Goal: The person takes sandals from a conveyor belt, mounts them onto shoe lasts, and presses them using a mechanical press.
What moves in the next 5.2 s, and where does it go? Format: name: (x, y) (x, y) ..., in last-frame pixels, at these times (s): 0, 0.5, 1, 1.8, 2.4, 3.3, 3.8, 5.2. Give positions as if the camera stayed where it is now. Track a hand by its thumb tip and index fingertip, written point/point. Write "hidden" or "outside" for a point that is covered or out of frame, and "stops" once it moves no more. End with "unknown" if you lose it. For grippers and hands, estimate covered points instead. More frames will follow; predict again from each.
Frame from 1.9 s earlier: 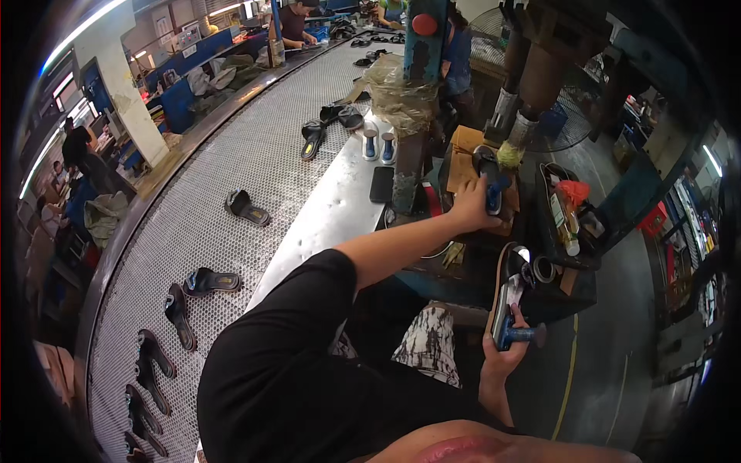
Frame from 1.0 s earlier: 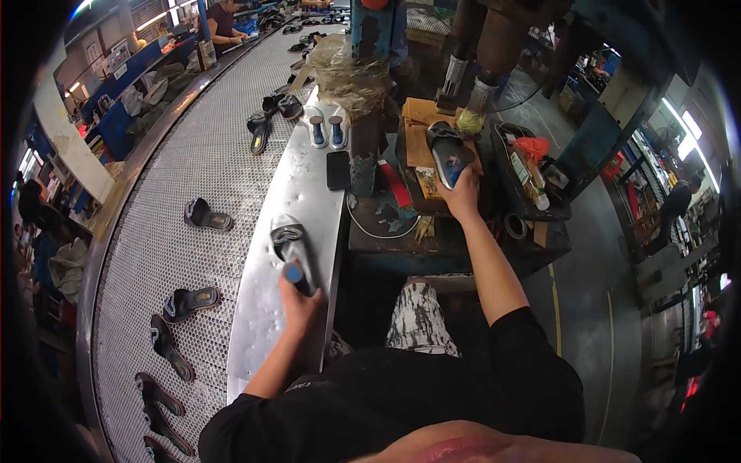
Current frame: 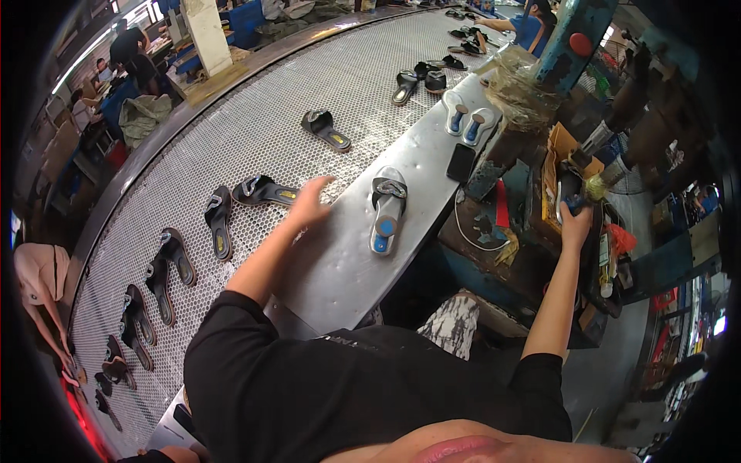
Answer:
silver shoe last with blue post: (387, 214) (387, 214) (387, 214) (387, 214) (374, 217) (496, 253) (557, 197) (564, 194)
silver shoe last with blue post: (571, 194) (563, 193) (503, 227) (422, 195) (413, 196) stops
black slide sandal with buckle: (389, 194) (389, 194) (389, 194) (389, 194) (372, 199) (399, 97) stops
black slide sandal with buckle: (570, 182) (564, 179) (506, 207) (379, 91) stops
black slide sandal with buckle: (265, 192) (300, 180) (382, 236) (348, 237) (306, 241) (494, 234) (561, 183) (561, 182)
black slide sandal with buckle: (177, 255) (177, 255) (177, 255) (177, 255) (177, 255) (177, 255) (177, 255) (198, 211)
left hand: (325, 204)/(332, 178) (300, 166)/(296, 138) (395, 285)/(409, 250) (358, 259)/(369, 247) (314, 266)/(330, 244) (453, 286)/(461, 263) (413, 298)/(422, 284) (214, 221)/(202, 209)
right hand: (563, 202)/(581, 199) (546, 207)/(572, 204) (480, 250)/(506, 238) (415, 230)/(442, 213) (361, 250)/(382, 221) (466, 295)/(495, 278) (534, 209)/(559, 200) (549, 209)/(569, 205)

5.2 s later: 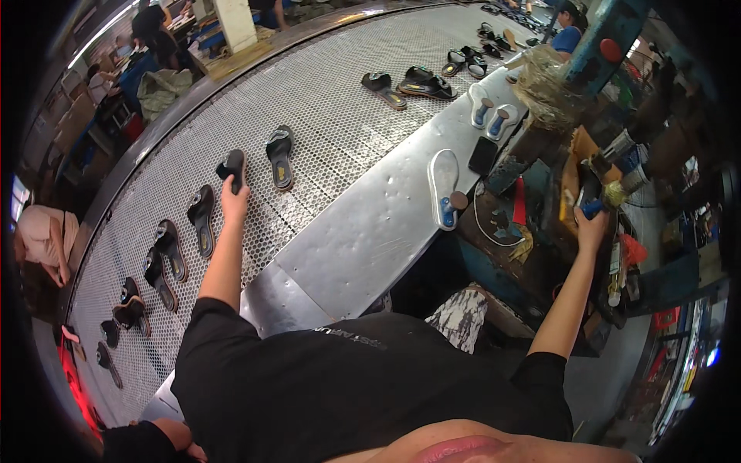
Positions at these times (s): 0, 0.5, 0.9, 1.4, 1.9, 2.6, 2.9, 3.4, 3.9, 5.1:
silver shoe last with blue post: (589, 194) (530, 227) (447, 242) (528, 238) (585, 200) (589, 189) (588, 196) (585, 196) (516, 203) (407, 208)
black slide sandal with buckle: (588, 182) (529, 206) (401, 101) stops
black slide sandal with heart ornament: (279, 156) (279, 156) (279, 156) (279, 156) (279, 156) (279, 156) (279, 156) (336, 106) (442, 198) (396, 204)
black slide sandal with buckle: (233, 170) (409, 234) (374, 190) (517, 213) (588, 185) (590, 174) (587, 181) (586, 181) (516, 181) (407, 114)
left hand: (242, 187)/(230, 173) (415, 278)/(437, 248) (387, 188)/(400, 193) (497, 266)/(502, 246) (446, 289)/(459, 282) (429, 273)/(443, 265) (365, 161)/(360, 141) (317, 129)/(309, 122) (434, 233)/(446, 211) (391, 235)/(397, 220)
right hand: (574, 207)/(592, 206) (508, 250)/(536, 236) (439, 298)/(462, 280) (491, 279)/(517, 271) (559, 213)/(585, 207) (573, 200)/(601, 203) (581, 202)/(599, 203) (566, 208)/(591, 208) (495, 231)/(519, 220) (447, 196)/(452, 196)

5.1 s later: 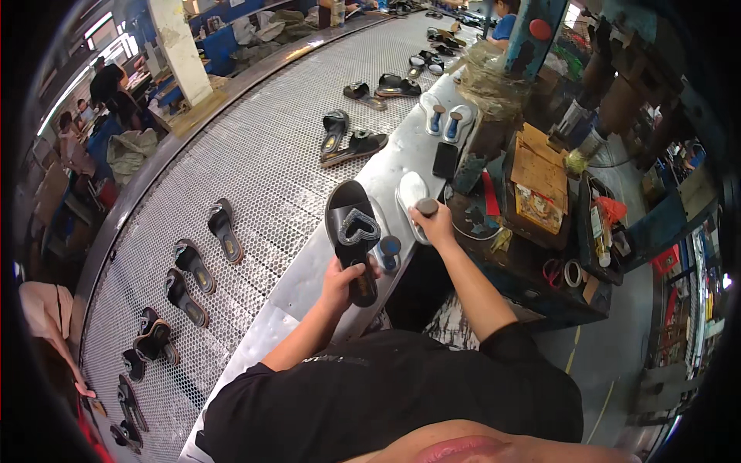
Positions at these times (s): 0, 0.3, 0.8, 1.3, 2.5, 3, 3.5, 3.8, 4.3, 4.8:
silver shoe last with blue post: (417, 205) (391, 259) (447, 262) (551, 199) (558, 176) (550, 180) (476, 233) (446, 267) (494, 255) (543, 176)
black slide sandal with heart ornament: (352, 238) (353, 202) (445, 235) (552, 180) (556, 162) (549, 165) (465, 208) (390, 89) stops
black slide sandal with tan sole: (225, 229) (225, 229) (225, 229) (225, 229) (233, 209) (270, 209) (428, 275) (377, 206) (501, 227) (546, 161)
left hand: (360, 267)/(364, 251) (359, 221)/(364, 218) (446, 263)/(442, 255) (463, 306)/(469, 274) (255, 224)/(224, 217) (258, 224)/(245, 209) (421, 296)/(435, 269) (385, 206)/(394, 206) (494, 292)/(488, 255) (361, 251)/(361, 240)
right hand: (411, 214)/(416, 213) (416, 303)/(421, 299) (436, 319)/(459, 296) (533, 224)/(554, 205) (559, 185)/(566, 179) (535, 199)/(560, 190) (454, 279)/(483, 261) (448, 325)/(468, 303) (473, 308)/(500, 286) (527, 197)/(544, 176)

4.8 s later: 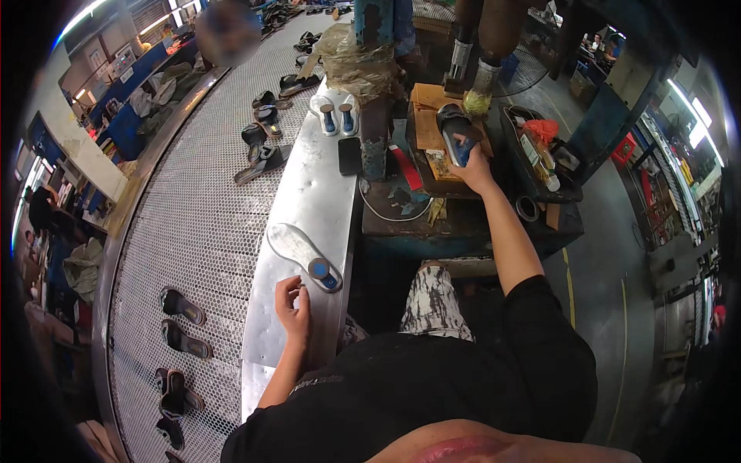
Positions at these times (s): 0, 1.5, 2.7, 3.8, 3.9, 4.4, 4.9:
silver shoe last with blue post: (457, 138) (478, 130) (344, 295) (464, 145) (464, 137) (481, 115) (466, 127)
black slide sandal with tan sole: (453, 123) (471, 116) (211, 172) stops
black slide sandal with buckle: (182, 307) (189, 307) (266, 282) (458, 127) (459, 122) (475, 102) (463, 112)
black slide sandal with buckle: (185, 339) (185, 339) (185, 339) (185, 339) (185, 339) (185, 339) (203, 268)
left hand: (303, 289)/(298, 279) (218, 314)/(185, 316) (278, 293)/(274, 275) (413, 318)/(416, 295) (414, 323)/(419, 301) (263, 268)/(259, 253) (228, 279)/(217, 276)
right hand: (450, 165)/(460, 136) (475, 150)/(484, 132) (383, 332)/(394, 313) (456, 173)/(472, 147) (457, 162)/(471, 138) (472, 143)/(486, 118) (463, 141)/(477, 129)

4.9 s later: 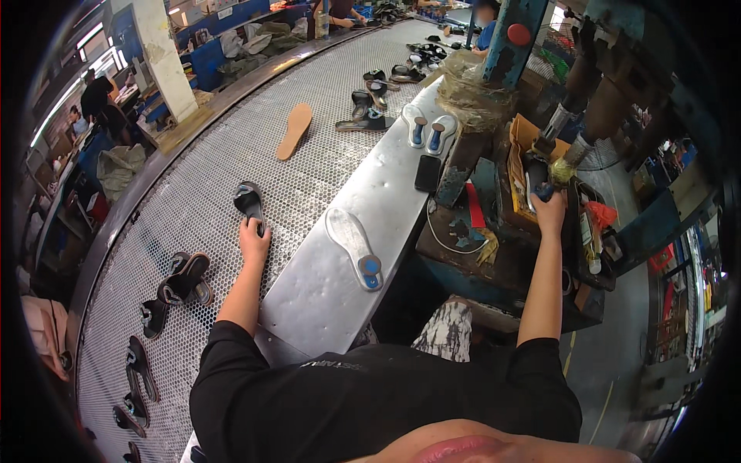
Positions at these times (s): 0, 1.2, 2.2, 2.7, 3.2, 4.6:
silver shoe last with blue post: (354, 247) (354, 247) (352, 292) (404, 278) (523, 233) (546, 185)
silver shoe last with blue post: (538, 182) (386, 242) (389, 213) stops
black slide sandal with buckle: (536, 168) (338, 122) stops
black slide sandal with buckle: (250, 207) (320, 259) (292, 244) (388, 246) (524, 210) (541, 171)
left hand: (267, 229)/(257, 221) (329, 279)/(339, 259) (301, 249)/(306, 248) (406, 270)/(406, 263) (431, 302)/(435, 279) (391, 296)/(398, 287)
right hand: (531, 192)/(546, 187) (396, 281)/(408, 261) (367, 307)/(372, 305) (401, 326)/(422, 296) (509, 261)/(529, 240) (533, 199)/(556, 194)

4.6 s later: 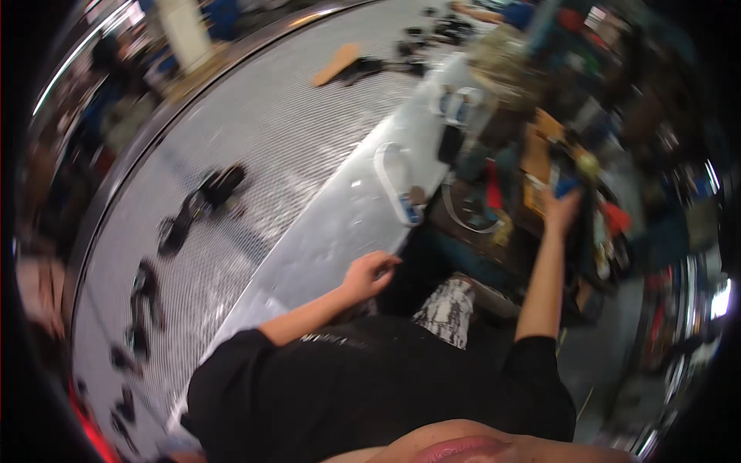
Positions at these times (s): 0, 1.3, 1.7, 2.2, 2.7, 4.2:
silver shoe last with blue post: (562, 174) (549, 174) (549, 174) (549, 174) (549, 174) (354, 176)
silver shoe last with blue post: (399, 183) (389, 181) (370, 236) (424, 234) (539, 264) (538, 165)
black slide sandal with buckle: (559, 159) (549, 156) (549, 156) (549, 156) (549, 156) (355, 160)
black slide sandal with heart ornament: (215, 191) (259, 104) (290, 210) (416, 189) (544, 238) (542, 148)
left hand: (389, 273)/(398, 263) (254, 171)/(244, 149) (310, 220)/(314, 207) (411, 224)/(416, 226) (518, 257)/(514, 245) (362, 213)/(354, 181)
right hand: (547, 186)/(571, 185) (389, 215)/(422, 182) (379, 254)/(394, 251) (416, 278)/(437, 260) (496, 306)/(522, 293) (518, 187)/(544, 170)

